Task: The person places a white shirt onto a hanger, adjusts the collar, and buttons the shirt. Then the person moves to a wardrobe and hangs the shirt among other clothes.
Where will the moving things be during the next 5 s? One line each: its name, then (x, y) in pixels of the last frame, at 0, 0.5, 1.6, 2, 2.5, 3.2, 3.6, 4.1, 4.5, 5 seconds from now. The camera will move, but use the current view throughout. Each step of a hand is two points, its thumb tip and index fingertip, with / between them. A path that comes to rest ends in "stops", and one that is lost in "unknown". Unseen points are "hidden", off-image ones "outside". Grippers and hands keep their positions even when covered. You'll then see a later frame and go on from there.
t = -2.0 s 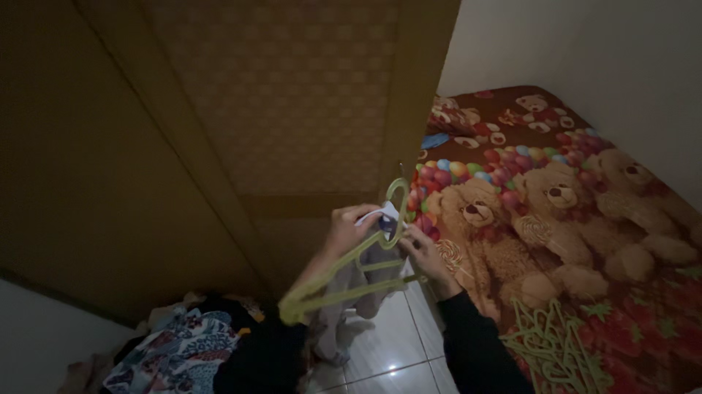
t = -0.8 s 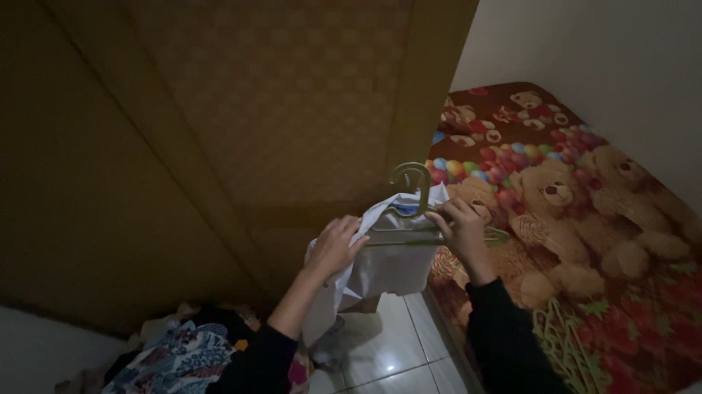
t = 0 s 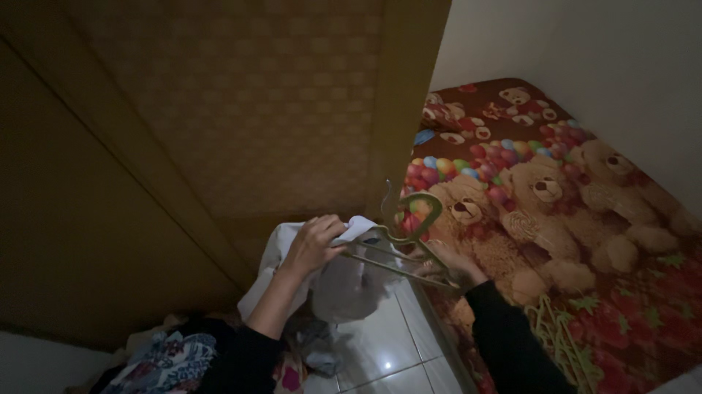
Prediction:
white collared shirt: (335, 274) (316, 288) (361, 264) (362, 262) (349, 257) (342, 259) (357, 254) (347, 254) stops
green plastic hanger: (389, 247) (385, 252) (381, 226) (373, 222) (364, 219) stops
left hand: (345, 247)/(344, 230) (343, 249)/(340, 234) (346, 229)/(336, 215) (345, 230)/(334, 222) (318, 244)/(310, 234) (303, 229)/(294, 228) (320, 232)/(318, 235) (342, 245)/(338, 235) (340, 239)/(333, 227) (344, 239)/(332, 231)
right hand: (426, 243)/(417, 248) (404, 271)/(401, 268) (436, 237)/(446, 236) (399, 255)/(409, 246) (383, 235)/(402, 213) (383, 210)/(379, 198) (382, 212)/(374, 200) (375, 219)/(378, 211) (372, 210)/(374, 201) (383, 223)/(383, 200)

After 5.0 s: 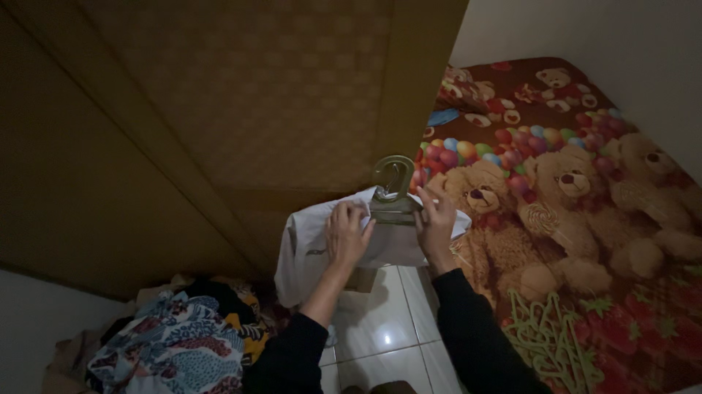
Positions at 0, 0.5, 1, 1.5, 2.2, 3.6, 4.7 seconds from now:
white collared shirt: (375, 239) (381, 236) (377, 229) (364, 229) (347, 225) (362, 224) (357, 225)
green plastic hanger: (392, 206) (401, 208) (391, 204) (376, 201) (373, 188) stops
left hand: (373, 223)/(362, 214) (376, 210)/(369, 200) (373, 226)/(361, 204) (350, 240)/(327, 229) (361, 227)/(357, 226) (383, 232)/(374, 230) (371, 233)/(369, 230)
right hand: (415, 212)/(419, 188) (432, 227)/(439, 226) (403, 232)/(410, 225) (386, 236)/(391, 228) (373, 235)/(374, 232) (387, 232)/(390, 227) (382, 230)/(379, 231)

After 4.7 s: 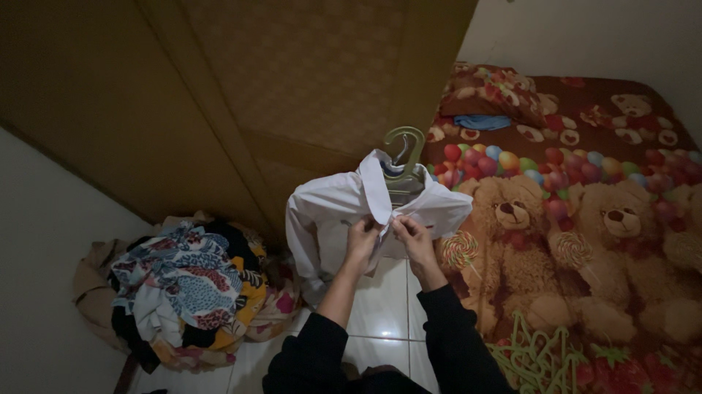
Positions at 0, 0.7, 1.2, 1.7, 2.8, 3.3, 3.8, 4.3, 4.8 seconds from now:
green plastic hanger: (401, 178) (403, 178) (403, 182) (401, 185) (392, 182) stops
left hand: (383, 222)/(383, 219) (384, 223)/(385, 219) (382, 226)/(383, 220) (380, 227)/(384, 224) (380, 221)/(378, 225) (376, 217)/(378, 222) (379, 219)/(366, 216) (378, 220)/(378, 229) (380, 226)/(374, 224)

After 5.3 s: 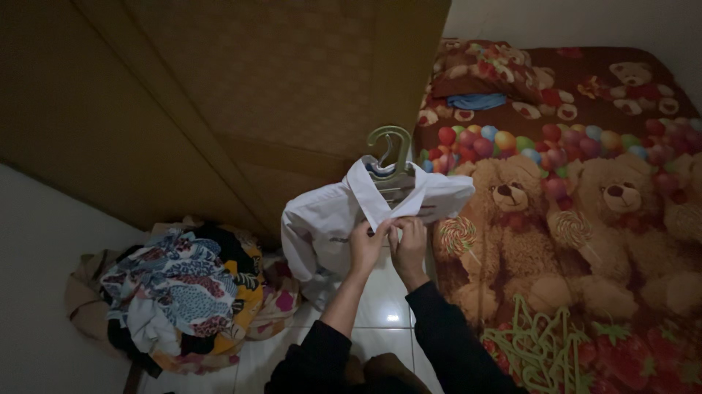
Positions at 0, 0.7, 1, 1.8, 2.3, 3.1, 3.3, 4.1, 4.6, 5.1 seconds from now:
green plastic hanger: (391, 175) (394, 177) (394, 178) (393, 175) (392, 180) (385, 175) (388, 176) (394, 169) (387, 159) (391, 161)
left hand: (387, 222)/(384, 223) (389, 222)/(388, 223) (388, 220)/(392, 229) (388, 219)/(384, 214) (384, 234)/(372, 217) (385, 227)/(373, 221) (391, 228)/(374, 220) (383, 240)/(377, 237) (376, 237)/(377, 230) (376, 235)/(371, 230)
right hand: (391, 226)/(396, 224) (393, 229)/(398, 224) (396, 226)/(396, 225) (391, 234)/(397, 216) (394, 229)/(398, 217) (388, 239)/(390, 234) (392, 242)/(397, 234) (390, 246)/(396, 244) (381, 234)/(388, 232) (385, 237)/(388, 232)

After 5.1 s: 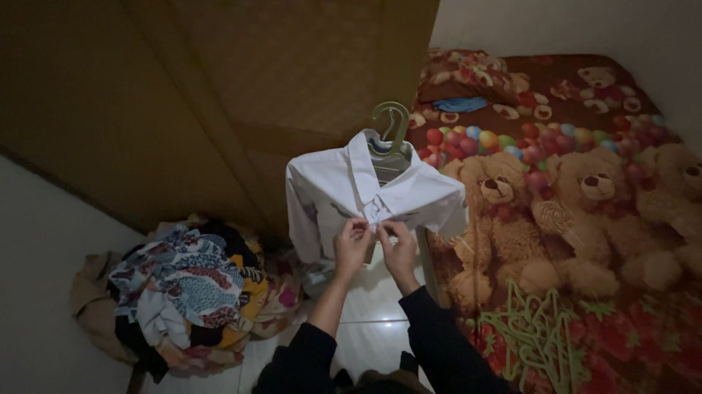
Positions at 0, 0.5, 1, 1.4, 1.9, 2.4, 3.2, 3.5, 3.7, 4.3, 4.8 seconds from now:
white collared shirt: (371, 199) (368, 199) (365, 201) (365, 202) (366, 205) (366, 204) (365, 212) (365, 213) (361, 209) (357, 209) (363, 214)
green plastic hanger: (387, 155) (387, 155) (386, 157) (387, 160) (386, 161) (387, 159) (388, 168) (389, 168) (385, 164) (377, 162) (381, 170)
left hand: (370, 227)/(366, 223) (375, 229)/(373, 224) (375, 230)/(375, 227) (376, 228)/(377, 229) (377, 228)/(379, 229) (376, 235)/(375, 230) (380, 255)/(376, 250) (379, 256)/(377, 256) (372, 254)/(369, 253) (369, 252)/(367, 250) (366, 254)/(362, 252)
right hand: (379, 229)/(383, 225) (380, 231)/(385, 228) (386, 232)/(383, 230) (381, 234)/(387, 230) (386, 230)/(384, 231) (385, 238)/(389, 234) (391, 247)/(386, 250) (384, 250)/(386, 246) (384, 249)/(387, 242) (384, 249)/(384, 248) (383, 256)/(387, 252)

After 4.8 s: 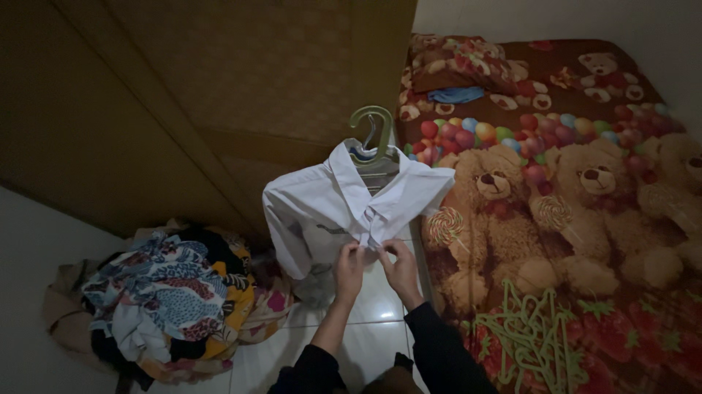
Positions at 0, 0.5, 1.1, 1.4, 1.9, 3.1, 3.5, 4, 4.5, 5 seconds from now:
white collared shirt: (356, 208) (357, 211) (361, 204) stops
green plastic hanger: (374, 161) (373, 162) (374, 153) (369, 148) (369, 145) (364, 142) stops

